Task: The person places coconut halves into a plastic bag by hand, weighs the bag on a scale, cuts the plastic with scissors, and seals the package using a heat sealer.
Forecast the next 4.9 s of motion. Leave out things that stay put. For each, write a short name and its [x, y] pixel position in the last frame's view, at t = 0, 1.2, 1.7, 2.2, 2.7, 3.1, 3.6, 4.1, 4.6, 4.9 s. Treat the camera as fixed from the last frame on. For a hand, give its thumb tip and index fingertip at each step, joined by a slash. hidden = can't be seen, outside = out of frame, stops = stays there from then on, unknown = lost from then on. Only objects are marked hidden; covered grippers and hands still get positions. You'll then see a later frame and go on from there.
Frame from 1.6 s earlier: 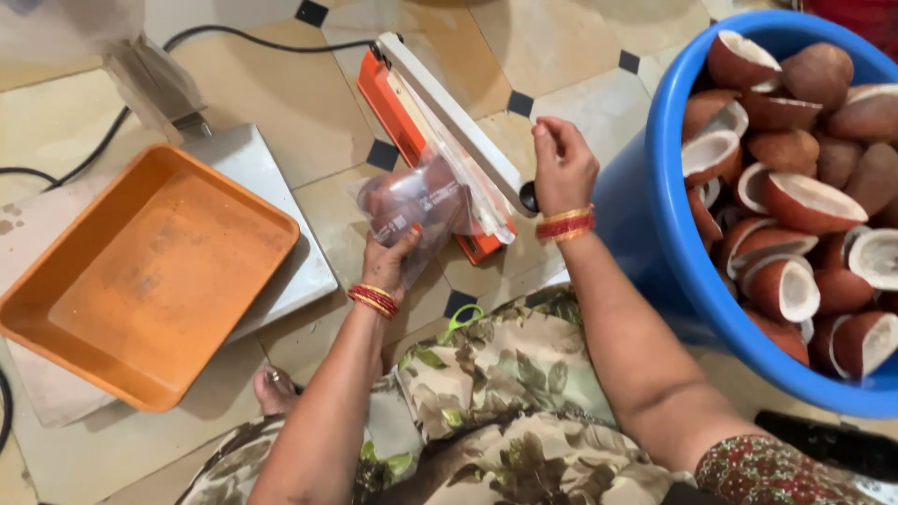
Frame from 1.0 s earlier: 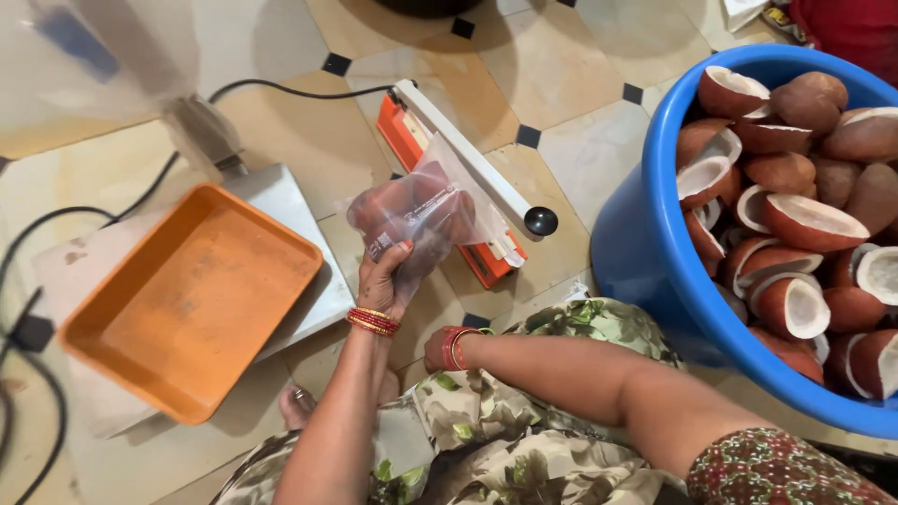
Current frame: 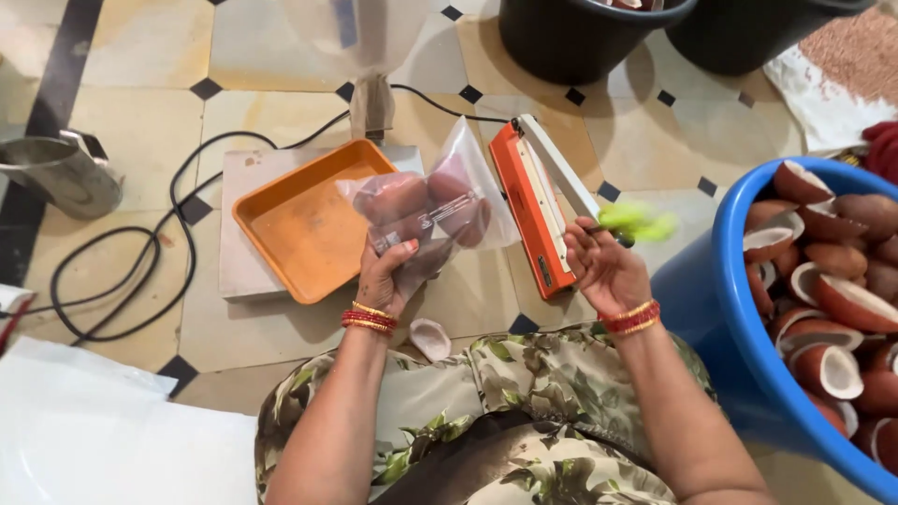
clear printed bag packed with coconut halves: [424, 213] [446, 300] [370, 437] [371, 443] [364, 435] outside outside hidden hidden hidden
green-handled scissors: [629, 224] [658, 236] [457, 391] [383, 367] [431, 352] [592, 275] [594, 287] [564, 288] [473, 285] [506, 287]
left hand: [410, 248]/[402, 211] [422, 362]/[401, 295] [377, 498]/[397, 479] [379, 501]/[401, 488] [372, 498]/[344, 470] outside outside [409, 364]/[405, 332] [276, 492]/[253, 463] [247, 466]/[187, 455]
right hand: [591, 242]/[584, 222] [575, 213]/[557, 241] [374, 416]/[376, 423] [328, 388]/[356, 394] [389, 355]/[389, 374] [532, 253]/[513, 288] [556, 269]/[539, 299] [526, 293]/[523, 292] [486, 294]/[492, 290] [526, 303]/[511, 304]

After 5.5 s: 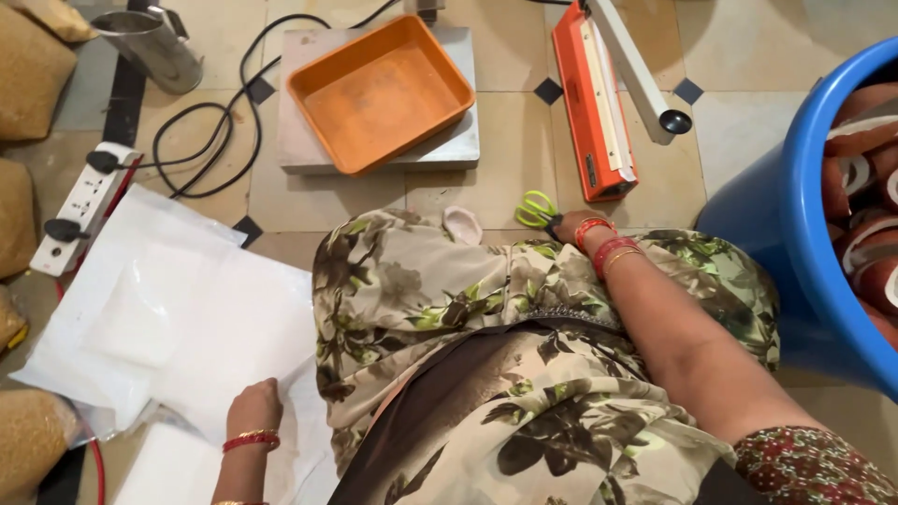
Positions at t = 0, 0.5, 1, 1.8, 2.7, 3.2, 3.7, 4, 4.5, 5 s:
green-handled scissors: [540, 213] [530, 215] [520, 218] stops
clear printed plastic bag: [260, 358] [292, 255] [495, 251] [533, 200] [478, 240] [476, 244] [530, 252] [547, 271] [500, 247] [518, 240]
pair of oval dried coconut halves: hidden hidden hidden outside outside outside outside [737, 293] hidden hidden
left hand: [267, 395]/[273, 395] [323, 282]/[323, 258] [473, 235]/[470, 231] [521, 247]/[507, 247] [468, 300]/[495, 287] [425, 265]/[436, 257] [468, 260]/[487, 229] [498, 266]/[522, 235] [527, 284]/[554, 235] [541, 304]/[580, 246]
right hand: [552, 228]/[570, 229] [506, 216]/[504, 196] [557, 242]/[551, 239] [617, 236]/[609, 234] outside outside outside [708, 305]/[664, 251] [545, 255]/[545, 236] [543, 268]/[534, 238]

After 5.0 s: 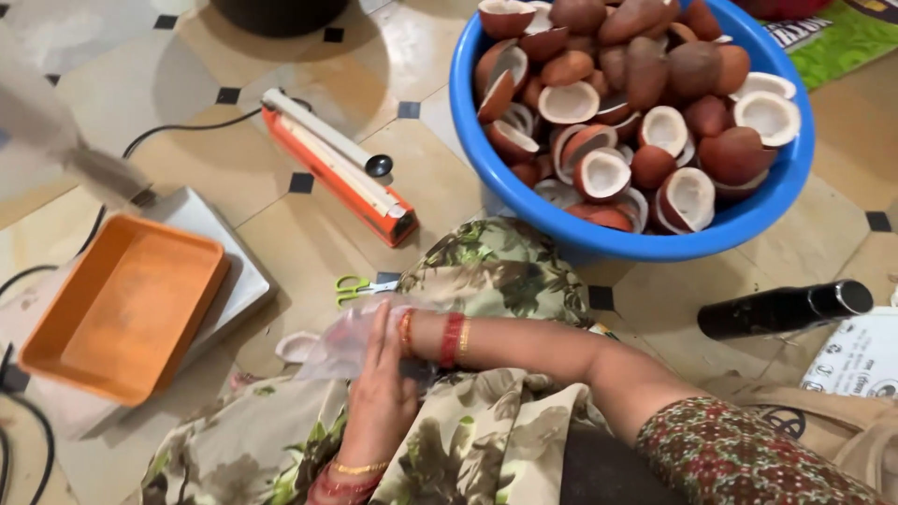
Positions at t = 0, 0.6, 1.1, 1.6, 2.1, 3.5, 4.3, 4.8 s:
clear printed plastic bag: [351, 341] [388, 344] [388, 344] [393, 342] [361, 345] [386, 344] [386, 337] [350, 345]
pair of round dried coconut halves: [603, 174] [604, 179] [595, 185] [624, 170] [412, 344] hidden hidden hidden
dried coconut half: hidden hidden hidden hidden [574, 172] [604, 152] [576, 157] [389, 347]
left hand: [402, 387]/[397, 316] [391, 385]/[378, 313] [388, 386]/[379, 321] [386, 384]/[375, 320] [400, 389]/[375, 322] [397, 389]/[383, 316] [393, 382]/[377, 312] [383, 395]/[363, 322]
right hand: [396, 341]/[373, 318] [614, 189]/[614, 131] [612, 174]/[624, 153] [636, 161]/[596, 144] [410, 332]/[387, 311] [620, 137]/[617, 118] [596, 145]/[598, 121] [389, 327]/[394, 310]

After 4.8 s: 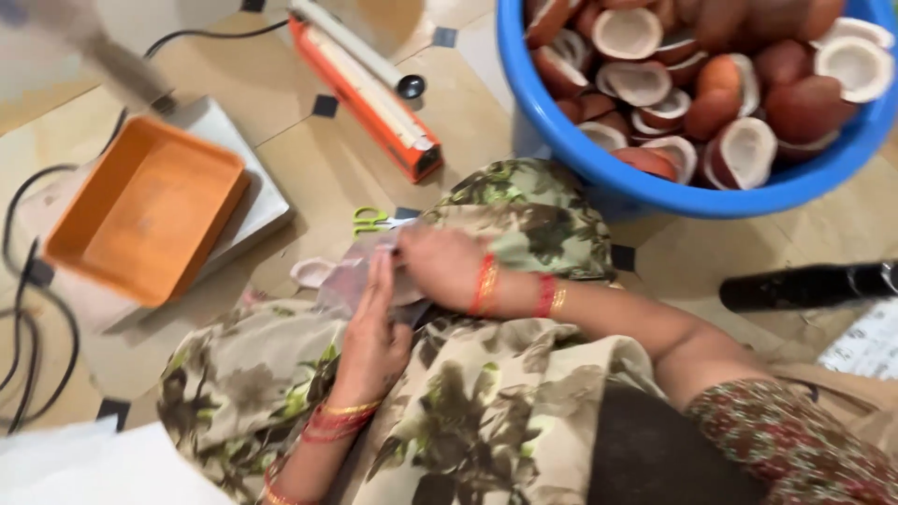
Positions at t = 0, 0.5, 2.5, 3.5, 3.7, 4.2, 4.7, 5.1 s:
clear printed plastic bag: [365, 276] [377, 288] [199, 200] [197, 215] stops
dried coconut half: [404, 281] [388, 278] [212, 198] [200, 210] stops
broken dried coconut piece: [312, 272] [312, 272] [312, 272] [312, 272] [312, 272] [300, 293] [346, 274] [329, 267]
left hand: [395, 325]/[382, 248] [365, 315]/[335, 242] [271, 254]/[231, 210] [396, 318]/[397, 314] [403, 336]/[403, 329] [379, 328]/[386, 325] [378, 291]/[318, 252] [357, 276]/[308, 253]
right hand: [406, 261]/[412, 246] [529, 161]/[526, 143] unknown

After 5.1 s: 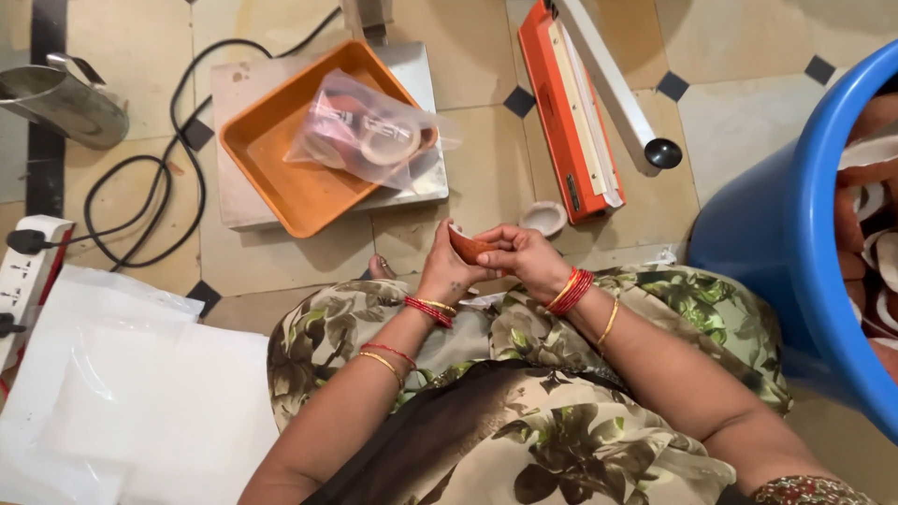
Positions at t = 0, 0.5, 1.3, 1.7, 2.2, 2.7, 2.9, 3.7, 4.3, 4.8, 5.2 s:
clear printed plastic bag: [368, 132] [368, 132] [368, 132] [368, 132] [368, 132] [368, 132] [368, 132] [372, 125] [512, 150] [522, 259] [522, 255]
broken dried coconut piece: [470, 247] [468, 244] [477, 242] [461, 247] [451, 227] [449, 216] stops
left hand: [498, 272]/[451, 220] [486, 265]/[459, 229] [465, 232]/[463, 226] [452, 241]/[448, 231] [467, 254]/[462, 235] [469, 256]/[461, 241] [470, 258]/[464, 245] [402, 176]/[394, 170] [494, 129]/[484, 129] [490, 264]/[494, 256] [490, 277]/[495, 273]
right hand: [482, 258]/[476, 244] [480, 255]/[475, 236] [486, 242]/[493, 229] [446, 158]/[442, 147] [507, 207]/[496, 203] [495, 253]/[498, 240] [513, 214]/[516, 195] [502, 248]/[507, 235] [608, 177]/[605, 159] [545, 267]/[524, 255] [528, 270]/[510, 242]

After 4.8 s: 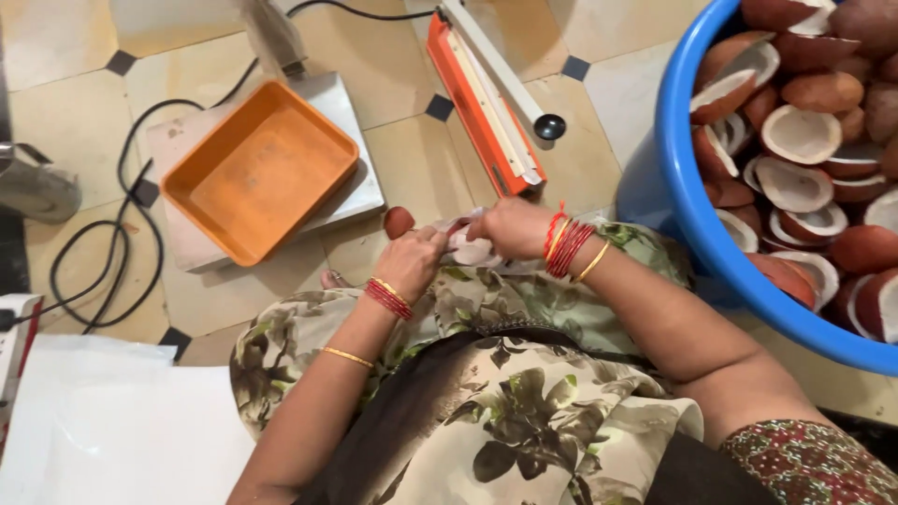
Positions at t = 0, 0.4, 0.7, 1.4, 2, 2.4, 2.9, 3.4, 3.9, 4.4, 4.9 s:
clear printed plastic bag: [466, 241] [468, 238] [465, 242] [460, 235] [458, 208] [462, 182] [459, 195] [457, 173] [468, 166] [473, 148] [469, 140]
left hand: [437, 250]/[440, 243] [439, 261]/[444, 258] [436, 275]/[447, 260] [436, 260]/[438, 255] [405, 195]/[404, 194] [422, 171]/[421, 159] [416, 163]/[423, 170] [407, 156]/[406, 151] [444, 164]/[440, 176] [458, 136]/[445, 137] [458, 134]/[437, 134]
right hand: [488, 245]/[468, 237] [476, 251]/[457, 230] [462, 262]/[460, 241] [485, 248]/[479, 236] [507, 194]/[522, 191] [505, 163]/[496, 157] [498, 188]/[499, 178] [472, 155]/[487, 151] [507, 134]/[507, 144] [525, 115]/[519, 129] [534, 114]/[544, 111]

